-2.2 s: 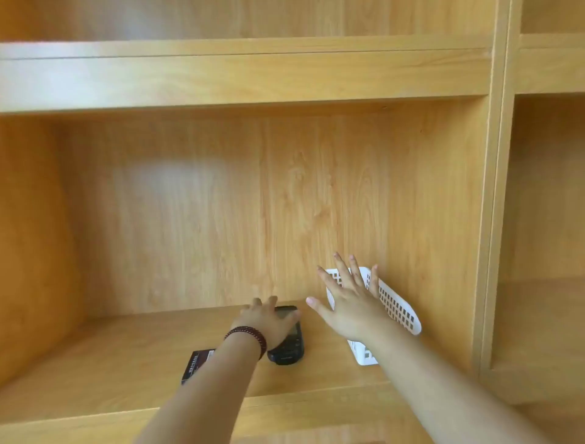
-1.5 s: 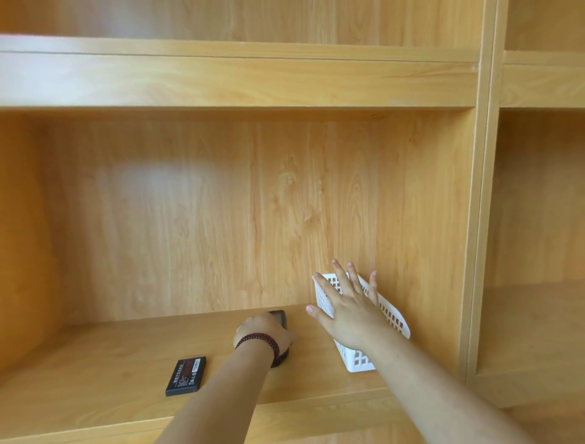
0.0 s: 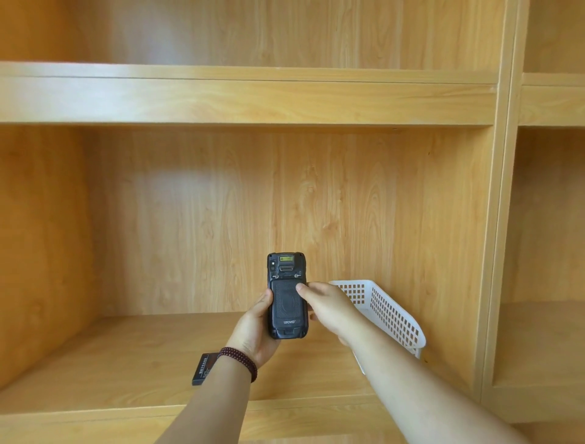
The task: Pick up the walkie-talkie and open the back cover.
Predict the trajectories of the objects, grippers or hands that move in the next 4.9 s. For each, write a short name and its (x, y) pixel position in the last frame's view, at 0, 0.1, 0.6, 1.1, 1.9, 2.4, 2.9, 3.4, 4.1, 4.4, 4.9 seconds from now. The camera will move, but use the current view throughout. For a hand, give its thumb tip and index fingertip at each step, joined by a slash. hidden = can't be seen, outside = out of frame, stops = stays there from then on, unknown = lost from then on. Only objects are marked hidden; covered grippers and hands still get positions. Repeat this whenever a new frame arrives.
black handheld walkie-talkie: (287, 296) (286, 296) (292, 301) stops
black back cover: (288, 305) (287, 305) (293, 309) (295, 310) (295, 306) (295, 309) (296, 311) (299, 306) (296, 306) (300, 308) (296, 310)
left hand: (273, 291)/(293, 286) (273, 292)/(292, 286) (273, 282)/(272, 263) (275, 280)/(278, 277) (272, 278)/(280, 277) (273, 278)/(280, 281) (273, 281)/(277, 287) (274, 277)/(279, 277) (277, 277)/(279, 279) (280, 279)/(282, 282) (273, 272)/(276, 275)
right hand: (297, 282)/(290, 290) (295, 289)/(288, 291) (300, 297)/(293, 295) (301, 296)/(294, 294) (302, 292)/(292, 293) (302, 295)/(290, 294) (304, 297)/(291, 295) (306, 288)/(293, 289) (305, 290)/(290, 286) stops

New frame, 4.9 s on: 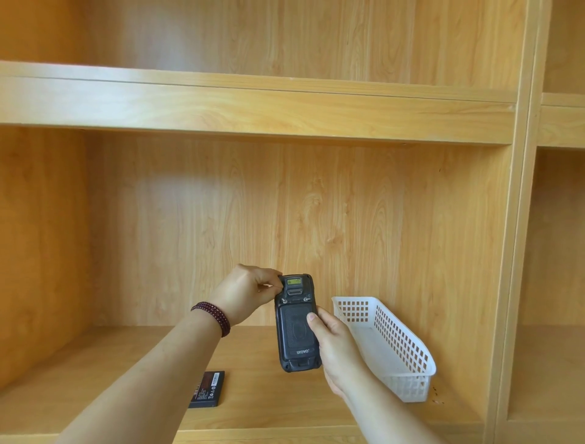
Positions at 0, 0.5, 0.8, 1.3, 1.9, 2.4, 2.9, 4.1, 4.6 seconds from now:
black handheld walkie-talkie: (298, 322) (297, 322) (297, 325) (300, 325) (299, 311) (299, 312) (299, 312) (284, 322) (284, 319)
black back cover: (299, 330) (297, 329) (298, 333) (301, 333) (300, 320) (299, 321) (299, 320) (284, 330) (284, 327)
left hand: (276, 288)/(280, 291) (276, 294)/(281, 296) (280, 294)/(285, 296) (284, 294)/(288, 296) (290, 293)/(293, 292) (288, 293)/(293, 289) (282, 283)/(284, 282) (270, 283)/(277, 270) (271, 279)/(276, 267)
right hand: (309, 313)/(294, 309) (308, 314)/(295, 308) (309, 316)/(295, 310) (312, 317)/(297, 313) (311, 305)/(297, 298) (310, 306)/(297, 298) (311, 305)/(298, 297) (304, 298)/(308, 301) (302, 293)/(304, 295)

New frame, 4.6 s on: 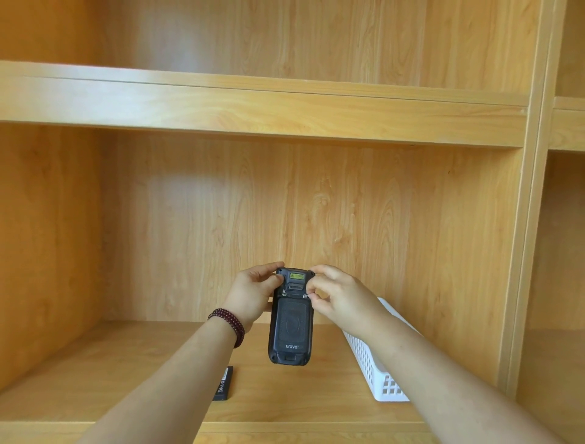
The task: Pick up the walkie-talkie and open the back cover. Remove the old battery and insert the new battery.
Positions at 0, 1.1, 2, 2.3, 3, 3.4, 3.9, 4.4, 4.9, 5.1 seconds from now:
black handheld walkie-talkie: (292, 316) (301, 313) (299, 308) (297, 309) (295, 308) (296, 307) (293, 305) (289, 310) (276, 313) (280, 313)
black back cover: (292, 324) (303, 322) (302, 317) (298, 317) (293, 313) (294, 310) (293, 310) (310, 277) (307, 354) (310, 360)
black battery with label: hidden hidden hidden hidden hidden hidden hidden (291, 319) (276, 321) (282, 322)
left hand: (280, 277)/(285, 265) (286, 278)/(287, 264) (282, 274)/(284, 259) (280, 274)/(283, 261) (282, 274)/(285, 261) (282, 273)/(285, 261) (279, 274)/(281, 261) (274, 277)/(276, 264) (260, 279)/(261, 267) (265, 279)/(267, 267)
right hand: (311, 291)/(312, 293) (315, 288)/(316, 294) (313, 286)/(307, 289) (300, 303)/(306, 288) (277, 312)/(298, 280) (278, 312)/(297, 285) (276, 318)/(298, 288) (297, 283)/(312, 260) (312, 366)/(314, 371) (319, 370)/(321, 370)

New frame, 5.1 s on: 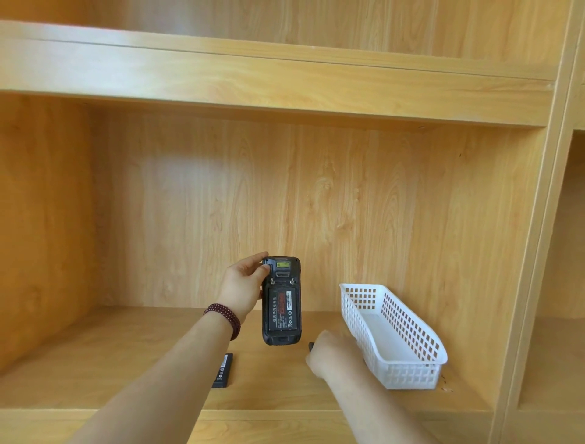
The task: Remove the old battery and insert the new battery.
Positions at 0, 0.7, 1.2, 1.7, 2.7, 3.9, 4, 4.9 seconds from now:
black handheld walkie-talkie: (282, 300) (285, 301) (287, 299) (292, 302) (294, 300) (291, 303) (292, 305) (300, 310)
black back cover: (312, 348) (328, 371) stops
black battery with label: (283, 309) (287, 310) (288, 307) (292, 311) (291, 310) (292, 314) (293, 315) (382, 327)
left hand: (266, 266)/(267, 253) (269, 268)/(271, 255) (270, 263)/(273, 250) (277, 266)/(281, 252) (278, 266)/(281, 253) (276, 268)/(279, 256) (277, 269)/(280, 257) (286, 273)/(287, 260)
right hand: (320, 358)/(322, 358) (312, 311)/(320, 292) (287, 323)/(291, 281) (289, 334)/(287, 287) (302, 340)/(285, 305) (292, 333)/(278, 299) (293, 332)/(279, 300) (390, 343)/(380, 320)

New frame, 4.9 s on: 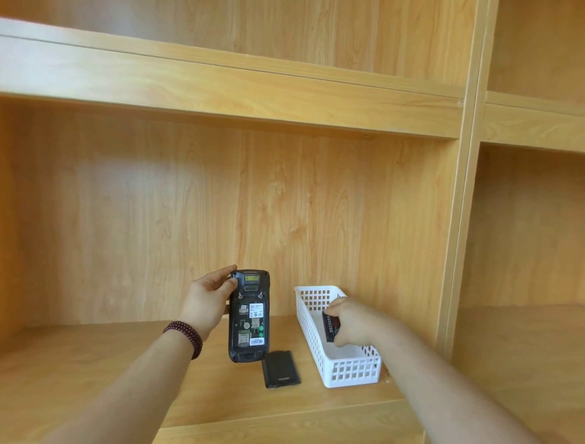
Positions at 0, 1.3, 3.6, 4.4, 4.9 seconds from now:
black handheld walkie-talkie: (249, 316) (248, 310) (245, 328) (261, 313) (257, 311)
black battery with label: hidden hidden (156, 392) (226, 315) (246, 330)
left hand: (234, 279)/(236, 266) (231, 274)/(234, 260) (176, 377)/(160, 371) (227, 304)/(227, 304) (246, 320)/(239, 318)
right hand: (338, 342)/(330, 320) (252, 324)/(250, 278) (257, 295)/(254, 295) (274, 282)/(269, 283) (270, 279)/(267, 280)

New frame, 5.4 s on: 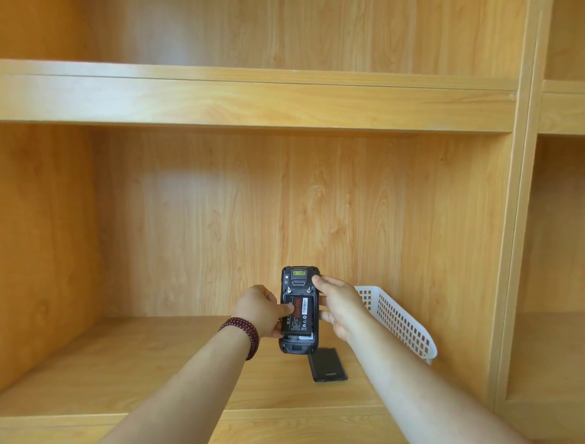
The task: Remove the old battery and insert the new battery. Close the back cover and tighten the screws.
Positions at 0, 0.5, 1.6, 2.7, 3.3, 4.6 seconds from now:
black handheld walkie-talkie: (300, 309) (300, 306) (297, 289) (294, 304) (280, 313) (285, 315)
black back cover: (326, 364) (326, 364) (326, 364) (326, 364) (326, 364) (328, 328)
black battery with label: (298, 316) (300, 315) (296, 298) (295, 313) (281, 322) (287, 324)
left hand: (290, 307)/(276, 303) (299, 306)/(275, 299) (292, 315)/(287, 273) (280, 271)/(283, 272) (266, 278)/(273, 277) (272, 281)/(276, 278)
right hand: (311, 278)/(308, 278) (313, 275)/(309, 276) (295, 312)/(302, 270) (298, 304)/(295, 282) (315, 333)/(310, 321) (333, 314)/(322, 308)

